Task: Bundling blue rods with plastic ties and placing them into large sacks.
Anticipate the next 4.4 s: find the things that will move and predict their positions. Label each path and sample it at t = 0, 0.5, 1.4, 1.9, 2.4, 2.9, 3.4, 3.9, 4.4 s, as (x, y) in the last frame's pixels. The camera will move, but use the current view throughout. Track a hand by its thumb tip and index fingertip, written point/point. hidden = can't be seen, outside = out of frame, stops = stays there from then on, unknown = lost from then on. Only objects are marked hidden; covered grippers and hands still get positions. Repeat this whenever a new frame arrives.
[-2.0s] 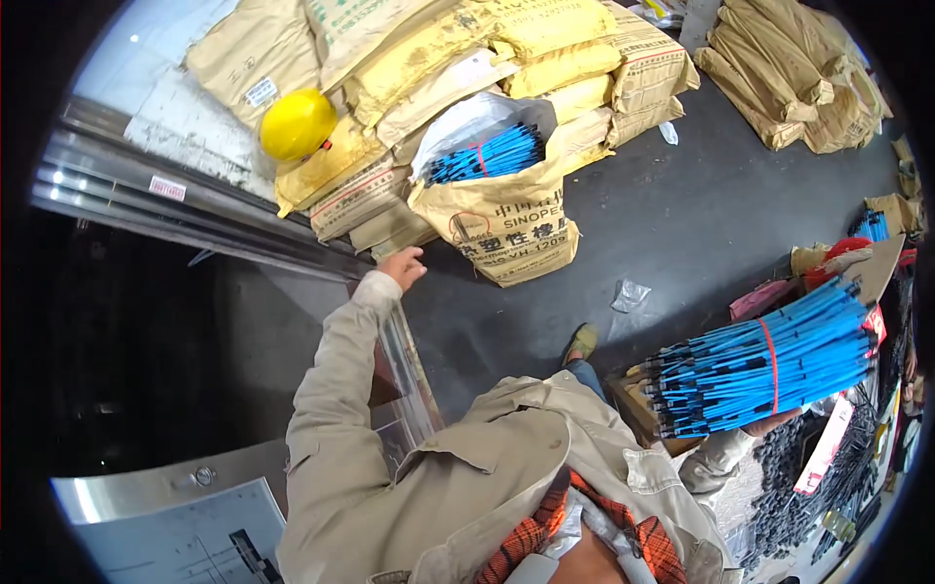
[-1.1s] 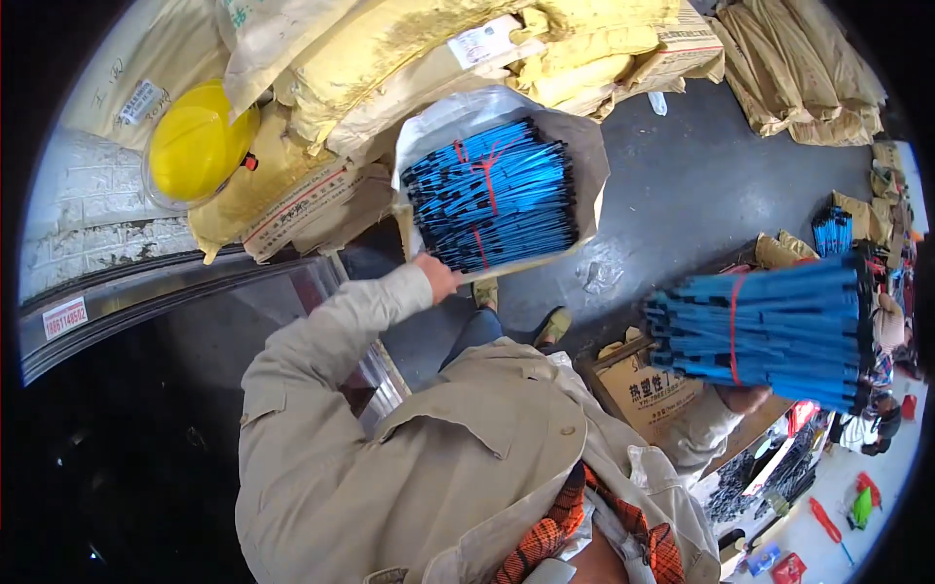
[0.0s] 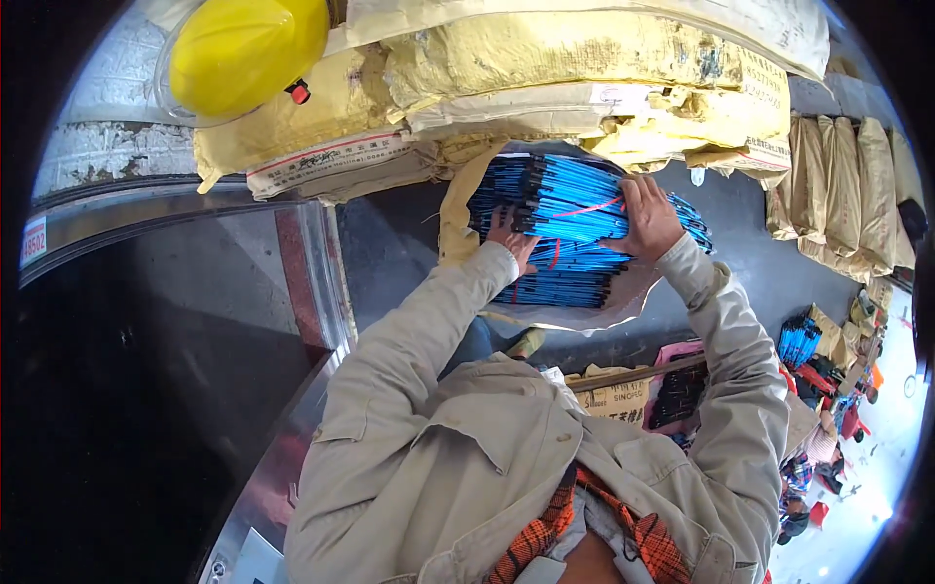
tied bundle of blue rods: (596, 206) (558, 195) (550, 190) (520, 225) (594, 260) stops
open brown Sinopec paper sack: (548, 248) (548, 248) (551, 251) (555, 271) (555, 268) (548, 266) (549, 258) (559, 260) (556, 241)
left hand: (526, 266)/(546, 220) (513, 266)/(532, 229) (529, 141)/(523, 143) (520, 199)/(511, 199) (510, 195)/(506, 196) (538, 201)/(526, 184) (523, 209)/(537, 185) (527, 250)/(550, 220) (528, 184)/(546, 158)
right hand: (602, 236)/(618, 181) (553, 226)/(564, 178) (538, 212)/(556, 163) (518, 227)/(531, 183) (614, 203)/(617, 192) (582, 298)/(601, 263) (548, 272)/(553, 273) (536, 280)/(542, 282) (553, 245)/(553, 245)

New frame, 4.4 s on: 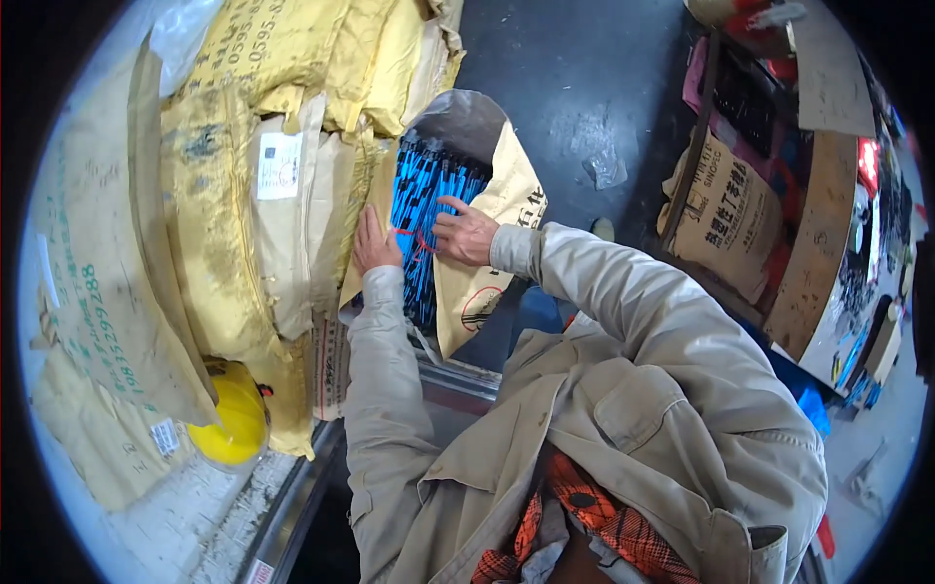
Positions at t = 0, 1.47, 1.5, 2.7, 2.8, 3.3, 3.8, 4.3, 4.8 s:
open brown Sinopec paper sack: (453, 226) (519, 246) stops
left hand: (392, 232)/(370, 208) (557, 360)/(554, 348) (555, 358)/(551, 346) (570, 329)/(568, 321) (592, 344)/(588, 336) (644, 338)/(637, 329) (678, 304)/(678, 293) (678, 300)/(677, 287) (683, 311)/(679, 302)
right hand: (441, 247)/(443, 245) (613, 371)/(615, 370) (611, 374)/(613, 373) (606, 379)/(603, 373) (604, 385)/(601, 381) (645, 398)/(641, 392) (703, 392)/(698, 389) (723, 391)/(721, 391) (706, 364)/(704, 363)

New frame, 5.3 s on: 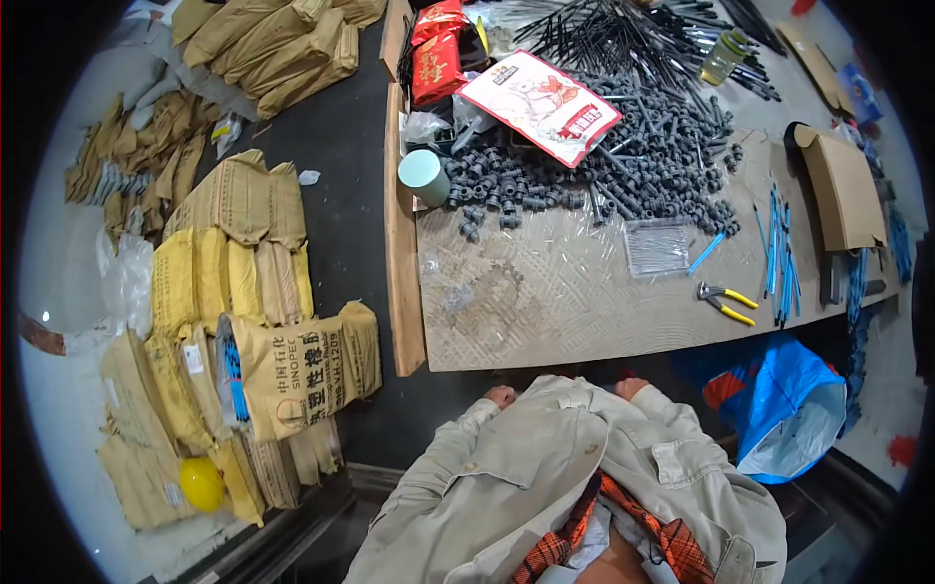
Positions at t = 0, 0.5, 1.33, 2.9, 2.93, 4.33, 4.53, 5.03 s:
yellow-handled pincers: (726, 301) hidden hidden (718, 297) (715, 296) (344, 422) (282, 380) (259, 290)
grey-white plastic tie strip: (470, 131) (459, 136) (528, 13) (613, 295) (613, 295) (613, 295) hidden hidden
left hand: (511, 391)/(508, 390) (509, 412)/(508, 412) (461, 378)/(467, 376) (461, 185)/(483, 164) (463, 188)/(486, 164) (392, 496)/(383, 491) (373, 504)/(365, 500) (258, 447)/(251, 441)
right hand: (608, 395)/(617, 395) (482, 144)/(477, 140) outside (728, 312)/(737, 296) (726, 313)/(735, 298) (369, 430)/(368, 428) (308, 397)/(302, 388) (270, 300)/(269, 296)

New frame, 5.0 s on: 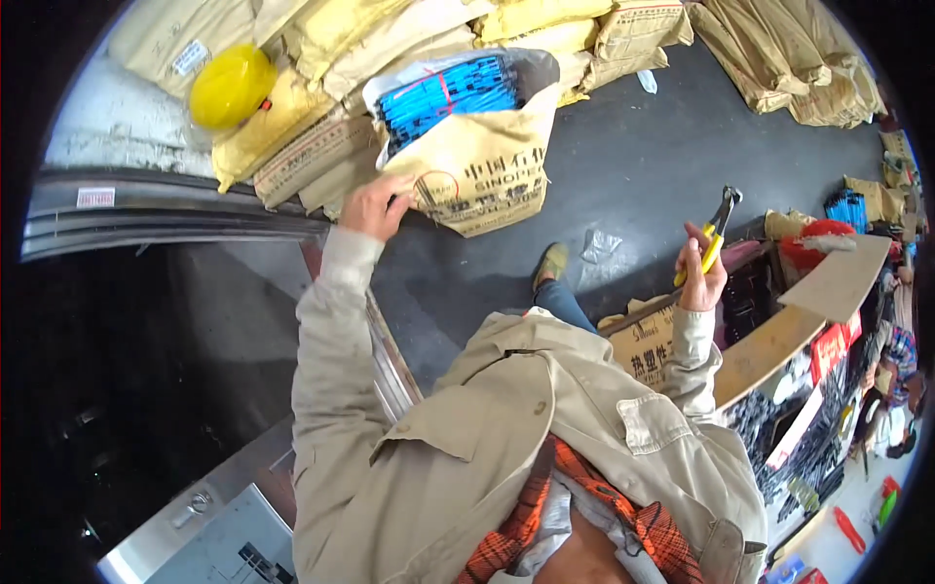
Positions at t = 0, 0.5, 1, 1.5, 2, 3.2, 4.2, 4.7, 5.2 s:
open brown Sinopec paper sack: (470, 149) (466, 153) (469, 160) (486, 178) (495, 227) (509, 214) (512, 226) stops
yellow-handled pincers: (714, 234) (631, 95) (594, 80) (524, 71) (556, 140) (512, 151) (523, 84) (503, 117) (525, 111)
left hand: (410, 196)/(407, 175) (441, 90)/(439, 80) (401, 112)/(378, 97) (461, 77)/(460, 81) (489, 156)/(494, 142) (497, 124)/(493, 140) (498, 138)/(482, 144) (499, 137)/(492, 143) (499, 131)/(499, 133)
right hand: (695, 240)/(691, 225) (618, 116)/(620, 109) (570, 90)/(582, 95) (541, 81)/(541, 80) (565, 150)/(562, 144) (501, 141)/(493, 146) (530, 104)/(525, 94) (513, 132)/(513, 127) (550, 112)/(535, 103)

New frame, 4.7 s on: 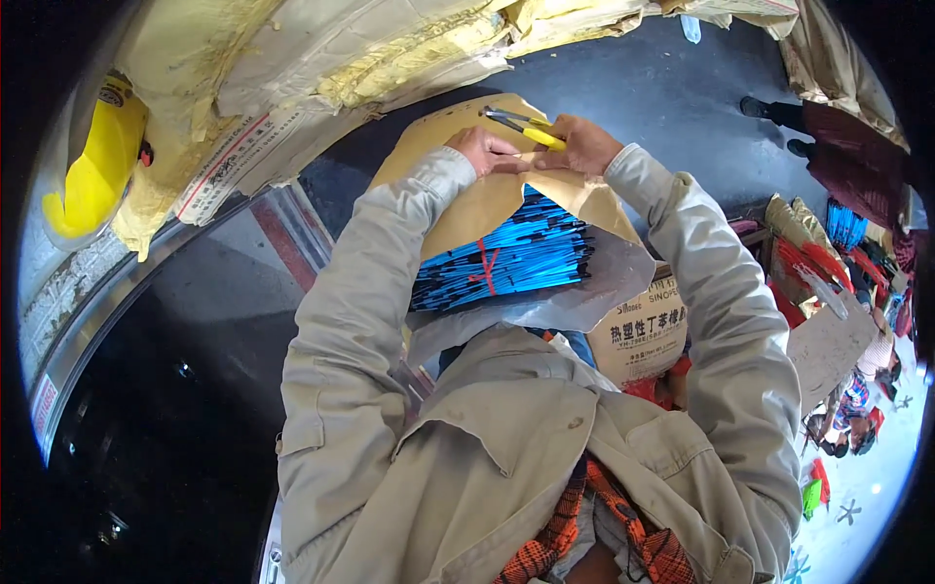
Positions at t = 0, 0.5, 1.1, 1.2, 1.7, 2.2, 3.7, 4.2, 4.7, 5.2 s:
open brown Sinopec paper sack: (511, 226) (510, 223) (508, 221) (508, 219) (501, 209) (500, 206) (469, 210) (473, 229) (475, 233) (483, 239)
yellow-handled pincers: (529, 128) (571, 141) (575, 132) (572, 129) (559, 126) (578, 116) (452, 130) (460, 160) (469, 161) (472, 177)
left hand: (522, 168)/(508, 167) (524, 163)/(521, 158) (521, 151)/(517, 147) (520, 147)/(516, 146) (507, 137)/(506, 134) (511, 135)/(507, 133) (410, 168)/(413, 167) (424, 191)/(427, 191) (430, 192)/(429, 197) (437, 209)/(432, 212)
right hand: (542, 162)/(541, 145) (608, 156)/(588, 133) (611, 140)/(582, 122) (610, 137)/(582, 118) (594, 124)/(591, 121) (574, 134)/(569, 120) (496, 134)/(461, 116) (506, 158)/(459, 150) (509, 157)/(468, 146) (500, 172)/(499, 165)

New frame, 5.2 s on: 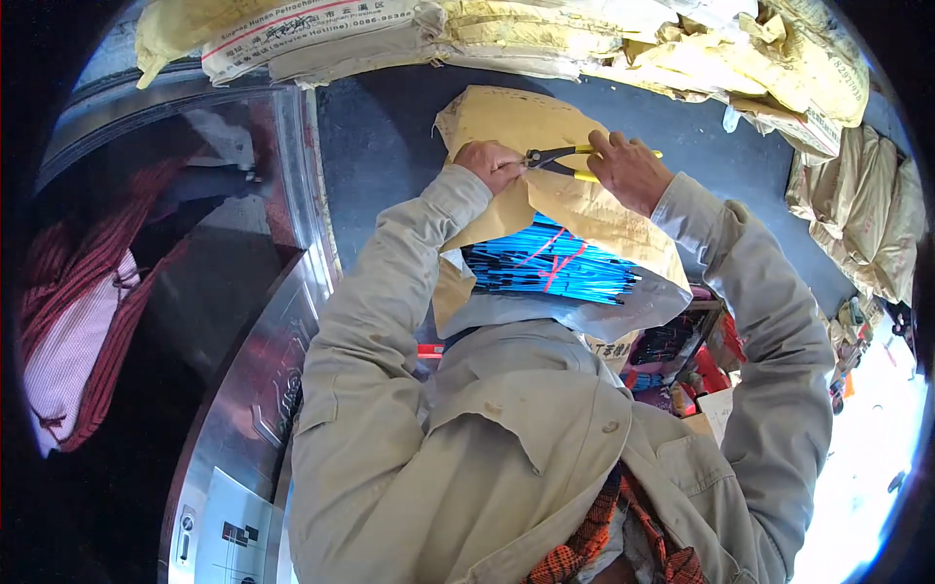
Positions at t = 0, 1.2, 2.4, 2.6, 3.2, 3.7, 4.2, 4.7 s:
open brown Sinopec paper sack: (552, 219) (568, 204) (588, 163) (586, 169) (575, 163) (563, 155) stops
yellow-handled pincers: (573, 161) hidden (592, 281) (593, 268) (633, 258) (642, 253) (642, 245) (632, 239)
left hand: (521, 172)/(510, 172) (509, 147)/(511, 123) (573, 213)/(605, 188) (577, 216)/(599, 197) (590, 225)/(599, 222) (599, 226)/(605, 222) stops
right hand: (602, 169)/(603, 163) (711, 241)/(711, 226) (582, 306)/(592, 290) (583, 292)/(593, 276) (638, 267)/(647, 248) (655, 262)/(654, 242) (657, 255)/(652, 233) (651, 249)/(651, 242)

